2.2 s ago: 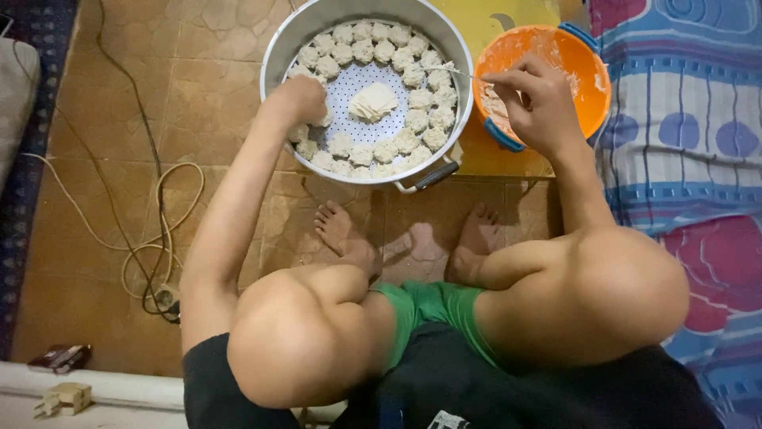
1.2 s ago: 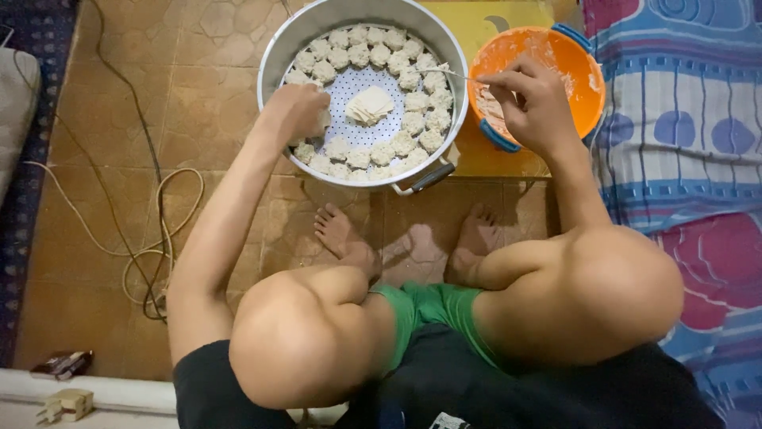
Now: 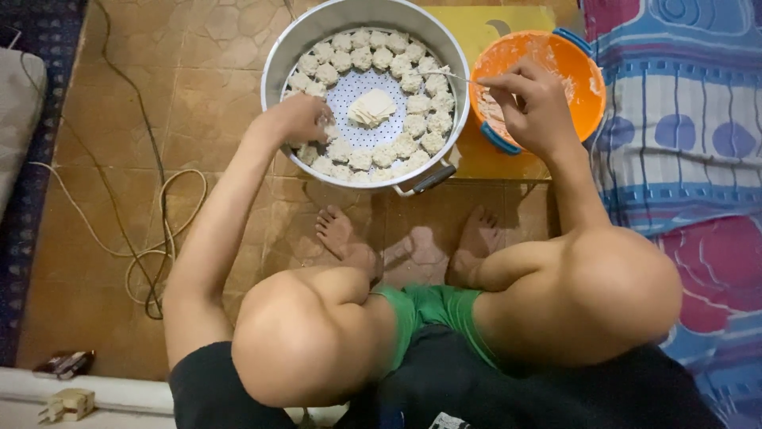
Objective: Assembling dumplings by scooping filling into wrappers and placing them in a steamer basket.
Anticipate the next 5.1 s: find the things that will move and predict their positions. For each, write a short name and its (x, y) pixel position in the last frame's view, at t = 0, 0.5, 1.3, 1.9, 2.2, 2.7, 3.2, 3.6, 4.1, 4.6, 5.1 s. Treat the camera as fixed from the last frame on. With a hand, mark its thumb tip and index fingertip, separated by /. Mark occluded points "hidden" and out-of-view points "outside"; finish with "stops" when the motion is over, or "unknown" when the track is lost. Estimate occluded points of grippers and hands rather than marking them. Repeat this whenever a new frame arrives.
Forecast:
metal fork: (457, 76) (458, 77) (458, 76) (471, 49) (477, 47) (478, 43) (474, 43) (475, 45) (474, 45) (468, 50) (452, 62)
left hand: (318, 141)/(328, 122) (318, 140)/(328, 127) (302, 123)/(320, 115) (318, 37)/(393, 27) (354, 54)/(429, 36) (360, 52)/(441, 31) (362, 60)/(438, 27) (378, 73)/(441, 31) (383, 70)/(443, 29) (380, 64)/(441, 31) (369, 52)/(428, 19)
right hand: (495, 91)/(480, 84) (496, 91)/(484, 84) (497, 90)/(485, 85) (504, 74)/(493, 62) (502, 75)/(493, 57) (504, 77)/(495, 54) (498, 83)/(489, 56) (499, 90)/(489, 57) (499, 88)/(489, 55) (493, 89)/(484, 63) (478, 101)/(468, 75)

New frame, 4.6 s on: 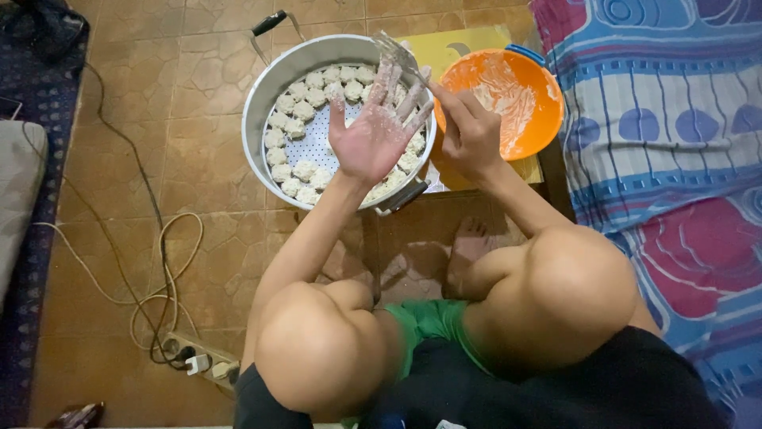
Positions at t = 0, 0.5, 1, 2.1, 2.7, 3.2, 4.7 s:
metal fork: (417, 74) (405, 86) (429, 69) (419, 78) (396, 99) (417, 83) (412, 90)
left hand: (337, 96)/(392, 60) (327, 87)/(380, 51) (318, 92)/(351, 44) (342, 103)/(348, 46) (330, 86)/(323, 41) (300, 92)/(348, 54) (298, 105)/(294, 49)
right hand: (446, 105)/(431, 84) (435, 117)/(421, 96) (454, 99)/(440, 78) (447, 106)/(433, 87) (432, 128)/(412, 107) (440, 112)/(426, 92) (437, 113)/(423, 98)

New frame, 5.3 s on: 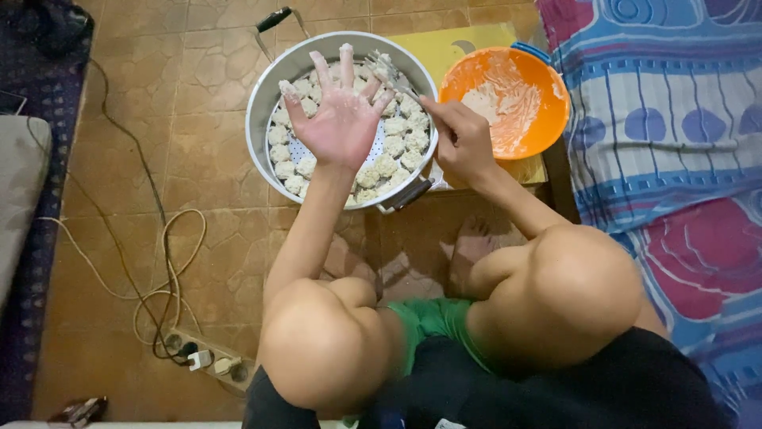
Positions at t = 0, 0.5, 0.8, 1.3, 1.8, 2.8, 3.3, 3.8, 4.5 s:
metal fork: (410, 91) (431, 69) (423, 78) (420, 86) (427, 73) (425, 77) (415, 82) (435, 64) (427, 77)
left hand: (286, 92)/(316, 47) (292, 99)/(317, 40) (294, 98)/(316, 43) (299, 100)/(314, 43) (329, 115)/(314, 48) (385, 135)/(355, 65) (392, 136)/(367, 64) (298, 110)/(320, 46) (310, 109)/(341, 49)
right hand: (438, 121)/(422, 99) (456, 98)/(444, 81) (452, 110)/(435, 88) (448, 116)/(431, 92) (456, 105)/(444, 85) (456, 109)/(439, 84) (448, 115)/(429, 92) (462, 97)/(451, 78) (452, 110)/(439, 86)

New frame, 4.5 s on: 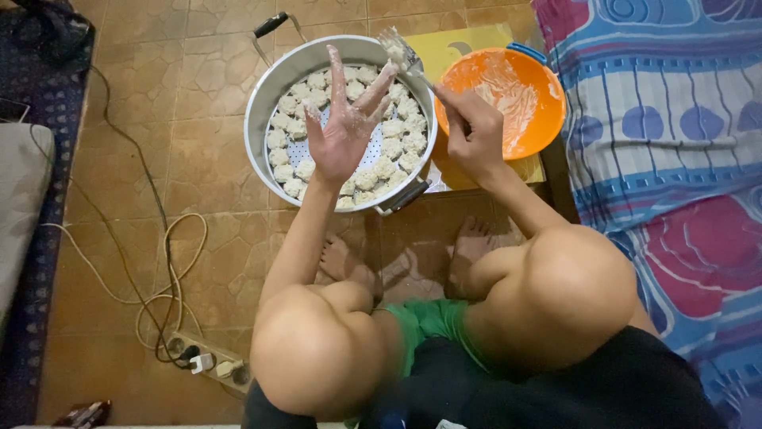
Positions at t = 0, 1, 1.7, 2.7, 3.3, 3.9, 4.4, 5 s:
metal fork: (423, 77) (410, 88) (420, 86) (396, 109) (412, 94) (413, 84) (395, 114) (385, 133)
left hand: (307, 111)/(338, 51) (344, 103)/(348, 52) (367, 124)/(347, 55) (308, 89)/(334, 52) (300, 94)/(345, 43) (312, 106)/(388, 77) (360, 123)/(338, 48) (375, 103)/(314, 39)
right hand: (449, 110)/(435, 87) (439, 123)/(424, 98) (444, 110)/(430, 93) (427, 135)/(409, 114) (436, 120)/(423, 102) (443, 118)/(428, 96) (427, 133)/(409, 124) (425, 146)/(404, 139)

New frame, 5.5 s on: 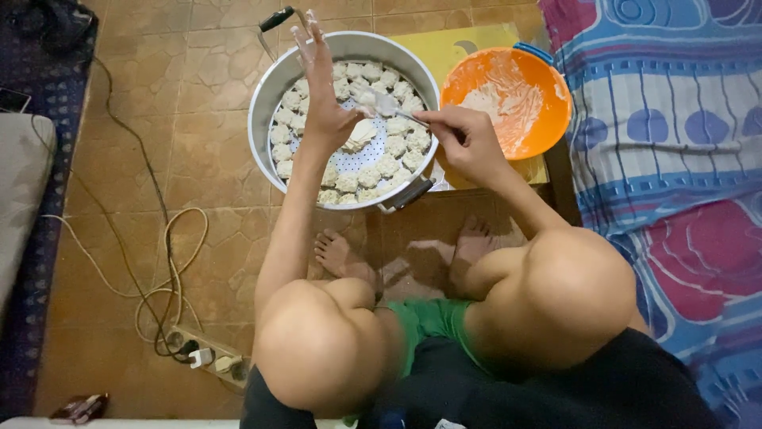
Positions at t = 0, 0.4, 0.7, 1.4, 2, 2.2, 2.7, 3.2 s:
metal fork: (404, 114) (404, 121) (408, 116) (402, 134) (434, 81) (449, 68) (523, 87) (526, 105)
left hand: (382, 123)/(318, 28) (391, 117)/(318, 23) (387, 143)/(346, 26) (379, 134)/(344, 29) (387, 132)/(290, 53) (371, 90)/(315, 33) (385, 130)/(390, 103) (358, 145)/(366, 127)
right hand: (435, 130)/(416, 118) (443, 134)/(422, 124) (442, 127)/(422, 116) (441, 142)/(420, 134) (463, 107)/(450, 89) (477, 94)/(465, 80) (540, 103)/(536, 87) (554, 116)/(547, 106)

